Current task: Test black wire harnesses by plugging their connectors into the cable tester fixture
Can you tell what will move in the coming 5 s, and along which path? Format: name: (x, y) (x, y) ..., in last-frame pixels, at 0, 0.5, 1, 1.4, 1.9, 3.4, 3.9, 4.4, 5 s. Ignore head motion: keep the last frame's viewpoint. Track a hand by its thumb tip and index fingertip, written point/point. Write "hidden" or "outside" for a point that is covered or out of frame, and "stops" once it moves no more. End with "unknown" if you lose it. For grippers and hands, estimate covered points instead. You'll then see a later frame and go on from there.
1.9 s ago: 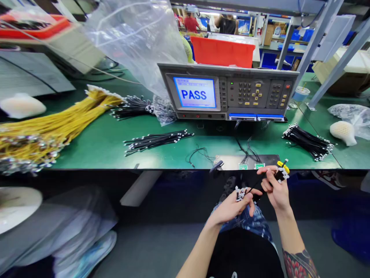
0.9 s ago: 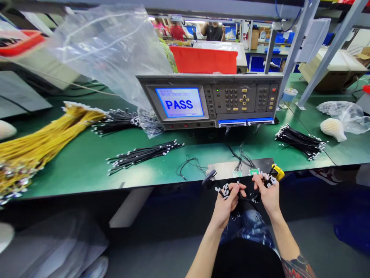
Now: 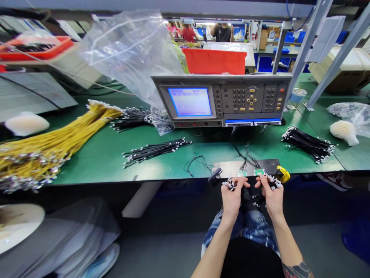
bundle of black wire harnesses with white connectors: (231, 187) (230, 201) (239, 204) (222, 204) (229, 195) (231, 187) (230, 187) (222, 203) (249, 244)
bundle of black wire harnesses with white connectors: (268, 188) (273, 195) (269, 194) (269, 190) (267, 189) (270, 187) (270, 186) (272, 203) (264, 246)
left hand: (245, 175)/(246, 181) (252, 196)/(251, 197) (254, 199)/(262, 207) (235, 189)/(237, 187) (244, 184)/(248, 188) (244, 176)/(246, 182) (245, 175)/(247, 182) (238, 195)/(241, 194) (268, 246)/(272, 229)
right hand: (261, 175)/(258, 180) (269, 179)/(268, 191) (262, 181)/(258, 185) (262, 175)/(260, 181) (259, 174)/(258, 183) (260, 173)/(258, 180) (261, 174)/(258, 179) (269, 187)/(270, 202) (256, 266)/(262, 256)

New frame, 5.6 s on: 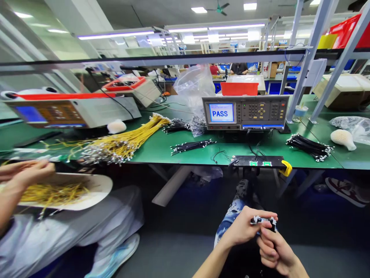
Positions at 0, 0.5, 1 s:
bundle of black wire harnesses with white connectors: (256, 222) (259, 222) (262, 211)
bundle of black wire harnesses with white connectors: (272, 228) (275, 229) (277, 219)
left hand: (270, 225)/(278, 217) (271, 228)/(280, 219) (270, 215)/(284, 214)
right hand: (262, 229)/(270, 245) (266, 230)/(273, 243) (270, 215)/(276, 229)

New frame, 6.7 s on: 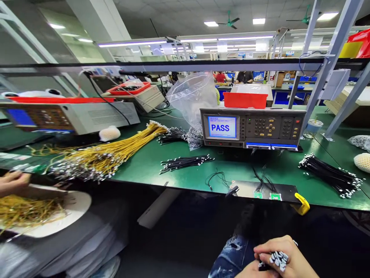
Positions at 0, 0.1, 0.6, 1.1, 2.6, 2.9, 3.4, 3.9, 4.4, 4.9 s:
bundle of black wire harnesses with white connectors: hidden (262, 265) (251, 223) (259, 225) (241, 224) (238, 220) (247, 218) (248, 206) (249, 203) (249, 202)
bundle of black wire harnesses with white connectors: (279, 263) (280, 264) (274, 258) (272, 263) (283, 229) (280, 222) (282, 219) (280, 218) (285, 222) (289, 226)
right hand: (261, 256)/(251, 253) (262, 259)/(252, 257) (269, 246)/(265, 259) (262, 245)/(260, 266) (290, 204)/(286, 210) (277, 200)/(274, 206) (276, 197)/(275, 206) (276, 196)/(274, 205) (280, 201)/(278, 207) (283, 204)/(279, 209)

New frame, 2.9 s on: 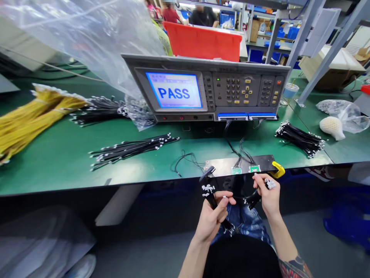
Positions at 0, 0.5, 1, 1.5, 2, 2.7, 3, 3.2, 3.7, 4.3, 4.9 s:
bundle of black wire harnesses with white connectors: (216, 205) (225, 201) (226, 187) (227, 184) (226, 182) (232, 195) (239, 200) (236, 200) (222, 201) (229, 197) (226, 185)
bundle of black wire harnesses with white connectors: (259, 194) (260, 190) (259, 190) (262, 192) (266, 194) (268, 202) (258, 204) (262, 202) (262, 193) stops
left hand: (229, 197)/(232, 195) (237, 189)/(240, 199) (240, 177)/(242, 183) (240, 174)/(242, 182) (238, 173)/(242, 179) (240, 185)/(244, 190) (241, 196)/(247, 196) (245, 192)/(246, 200) (236, 192)/(235, 188) (242, 184)/(246, 189) (241, 174)/(244, 182)
right hand: (255, 175)/(252, 180) (254, 172)/(253, 179) (255, 171)/(252, 179) (258, 175)/(255, 179) (261, 176)/(257, 180) (270, 182)/(265, 188) (246, 187)/(244, 191) (265, 178)/(261, 181) (257, 173)/(254, 177) stops

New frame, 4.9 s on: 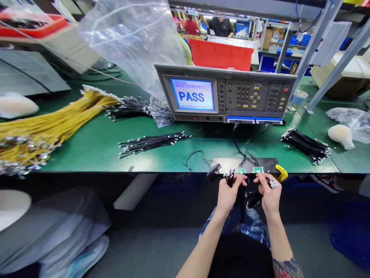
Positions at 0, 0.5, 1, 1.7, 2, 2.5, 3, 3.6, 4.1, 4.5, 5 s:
bundle of black wire harnesses with white connectors: (230, 182) (229, 181) (229, 183) (237, 204) (237, 203) (226, 202) (226, 195) (229, 188) (229, 184) stops
bundle of black wire harnesses with white connectors: (262, 193) (266, 196) (263, 196) (261, 202) (262, 200) (265, 193) (262, 190) (261, 192) (262, 193) stops
left hand: (244, 173)/(246, 182) (243, 172)/(245, 180) (248, 179)/(246, 188) (257, 197)/(252, 207) (252, 189)/(251, 206) (242, 186)/(244, 193) (239, 183)/(241, 187) (246, 178)/(247, 182) (243, 174)/(243, 180) stops
right hand: (259, 173)/(257, 177) (264, 176)/(261, 178) (258, 175)/(253, 179) (250, 188)/(248, 188) (254, 185)/(250, 184) (269, 176)/(262, 176) (257, 173)/(252, 180) (256, 171)/(252, 176) (256, 173)/(251, 176) (257, 173)/(252, 179) (259, 173)/(253, 180)

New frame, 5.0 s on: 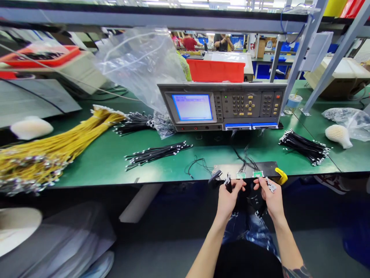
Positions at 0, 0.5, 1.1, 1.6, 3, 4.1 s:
bundle of black wire harnesses with white connectors: (230, 188) (237, 213) (233, 207) (222, 207) (234, 205) (236, 201)
left hand: (246, 179)/(245, 187) (257, 206)/(252, 223) (247, 195)/(253, 201) (232, 193)/(235, 192) (248, 190)/(247, 196) (250, 186)/(250, 194)
right hand: (259, 177)/(254, 184) (261, 190)/(258, 191) (277, 178)/(274, 182) (269, 178)/(262, 180) (257, 179)/(254, 184) (258, 179)/(254, 185)

